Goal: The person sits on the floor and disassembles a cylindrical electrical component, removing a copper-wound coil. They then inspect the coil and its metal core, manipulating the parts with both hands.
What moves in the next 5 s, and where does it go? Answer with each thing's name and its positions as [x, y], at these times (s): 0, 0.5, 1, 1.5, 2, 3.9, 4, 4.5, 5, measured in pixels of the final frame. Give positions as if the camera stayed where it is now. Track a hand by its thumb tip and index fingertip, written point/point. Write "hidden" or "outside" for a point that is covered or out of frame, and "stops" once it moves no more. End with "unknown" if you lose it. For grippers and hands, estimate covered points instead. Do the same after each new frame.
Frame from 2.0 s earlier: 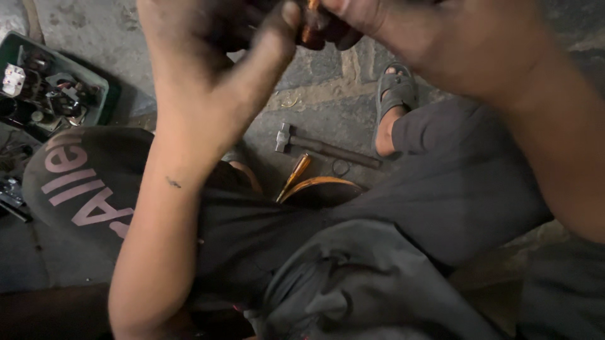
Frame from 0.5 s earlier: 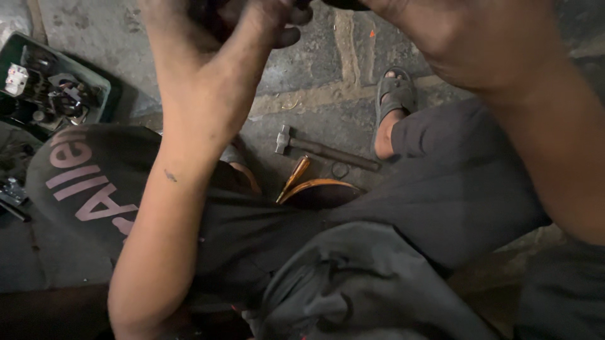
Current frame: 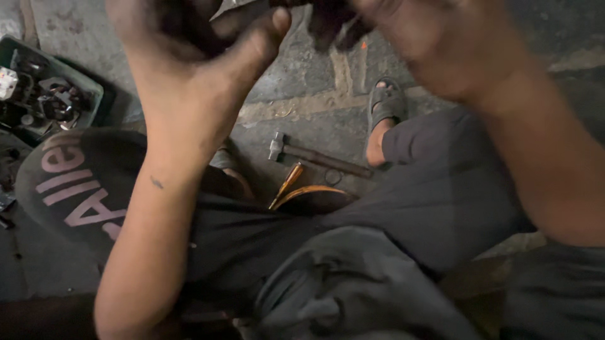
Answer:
copper-wound coil on black bobbin: hidden [291, 47] outside outside outside hidden hidden hidden outside
left hand: [274, 21]/outside outside outside outside outside unknown
right hand: [355, 15]/[336, 12] [309, 10]/outside outside outside outside unknown

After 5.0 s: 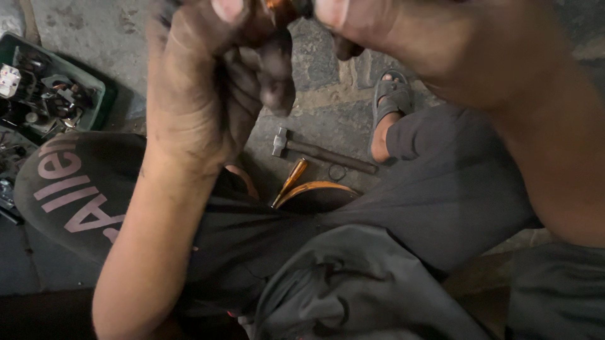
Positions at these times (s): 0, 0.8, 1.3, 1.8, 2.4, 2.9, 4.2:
copper-wound coil on black bobbin: [280, 9] [310, 20] [264, 22] [284, 16] [290, 22] [301, 28] [333, 29]
left hand: [224, 7]/[256, 41] [258, 36]/[275, 40] [285, 43]/[246, 9] [269, 48]/[239, 28] [295, 41]/[268, 18] [314, 61]/[271, 19] [295, 65]/[301, 37]
right hand: [356, 39]/[367, 36] [385, 45]/[374, 14] unknown

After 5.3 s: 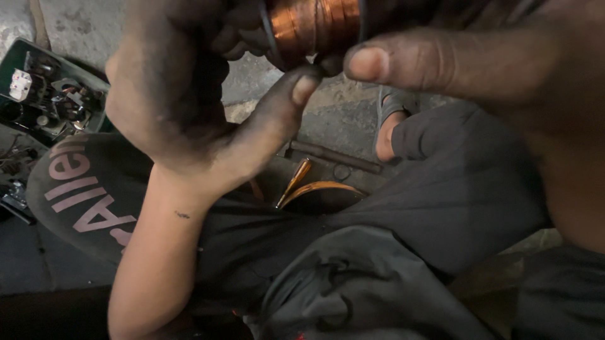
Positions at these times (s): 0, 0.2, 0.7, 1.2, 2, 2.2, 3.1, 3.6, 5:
copper-wound coil on black bobbin: [315, 25] [320, 19] [323, 18] [317, 6] [303, 2] outside [325, 6] outside outside
left hand: [295, 75]/outside [292, 71]/[238, 4] [295, 65]/outside [296, 46]/outside [301, 37]/outside [295, 42]/outside [277, 47]/[280, 11] outside [270, 46]/outside
right hand: [356, 49]/[337, 18] [357, 54]/[340, 20] [363, 53]/[359, 10] [367, 41]/outside [386, 46]/[393, 10] [382, 41]/[387, 9] [350, 63]/[351, 2] [387, 35]/outside [370, 47]/outside

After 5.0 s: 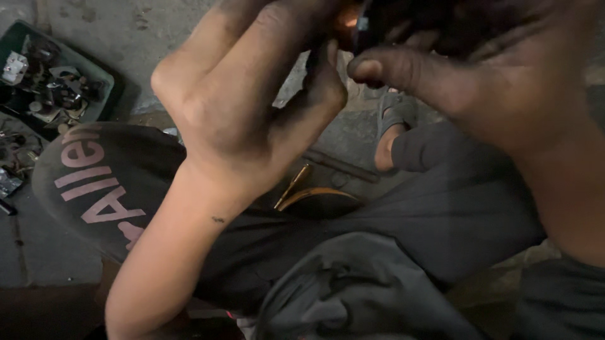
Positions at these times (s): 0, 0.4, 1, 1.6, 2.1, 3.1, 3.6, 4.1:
copper-wound coil on black bobbin: [350, 21] [354, 16] [350, 25] outside hidden outside hidden outside
left hand: [292, 68]/[319, 8] [285, 58]/[308, 9] [299, 70]/[313, 17] [343, 32]/outside [330, 22]/outside [368, 15]/outside outside outside
right hand: [375, 73]/[388, 34] [398, 60]/[407, 36] [376, 87]/[392, 35] [420, 45]/[415, 21] [345, 58]/[351, 29] [374, 19]/[366, 10] [370, 59]/[344, 56] [441, 65]/[399, 68]

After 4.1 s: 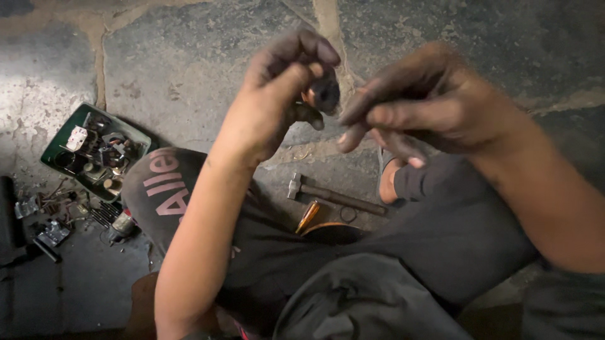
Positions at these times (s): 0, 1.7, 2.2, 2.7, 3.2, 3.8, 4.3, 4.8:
copper-wound coil on black bobbin: [321, 93] hidden [181, 56] stops
thin copper wire strand: hidden hidden hidden hidden hidden [327, 49] [319, 39] [322, 34]
left hand: [317, 69]/[332, 60] [251, 43]/[245, 34] unknown
right hand: [383, 116]/[356, 121] outside/[498, 25] outside/[454, 18] [333, 46]/[323, 49] [310, 73]/[303, 72] [303, 58]/[296, 18] [323, 26]/[296, 32] [314, 47]/[293, 54]

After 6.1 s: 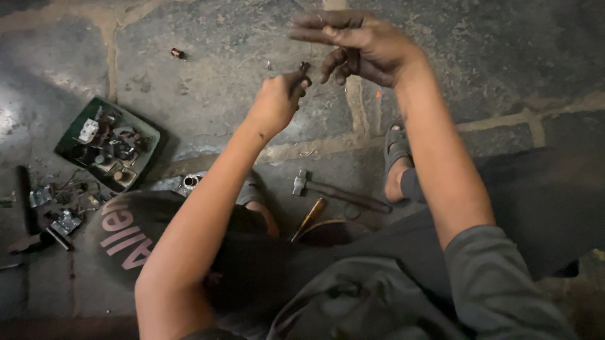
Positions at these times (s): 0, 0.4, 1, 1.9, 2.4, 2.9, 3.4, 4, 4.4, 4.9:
thin copper wire strand: [320, 20] [315, 20] [306, 19] [284, 71] [301, 15] [308, 22] hidden hidden hidden hidden
left hand: [306, 83]/[306, 82] [319, 73]/[312, 74] [293, 51]/[291, 63] [269, 16]/[261, 42] [292, 30]/[292, 60] [287, 37]/[273, 40] [279, 40]/[278, 47] [282, 37]/[286, 45] [250, 24]/[251, 43] [292, 44]/[271, 4]
right hand: [328, 35]/[302, 23] [325, 39]/[313, 28] [317, 21]/[288, 23] [352, 20]/[267, 65] outside/[292, 4] outside/[309, 30] outside/[331, 2] [321, 9]/[303, 15] outside [320, 14]/[293, 6]

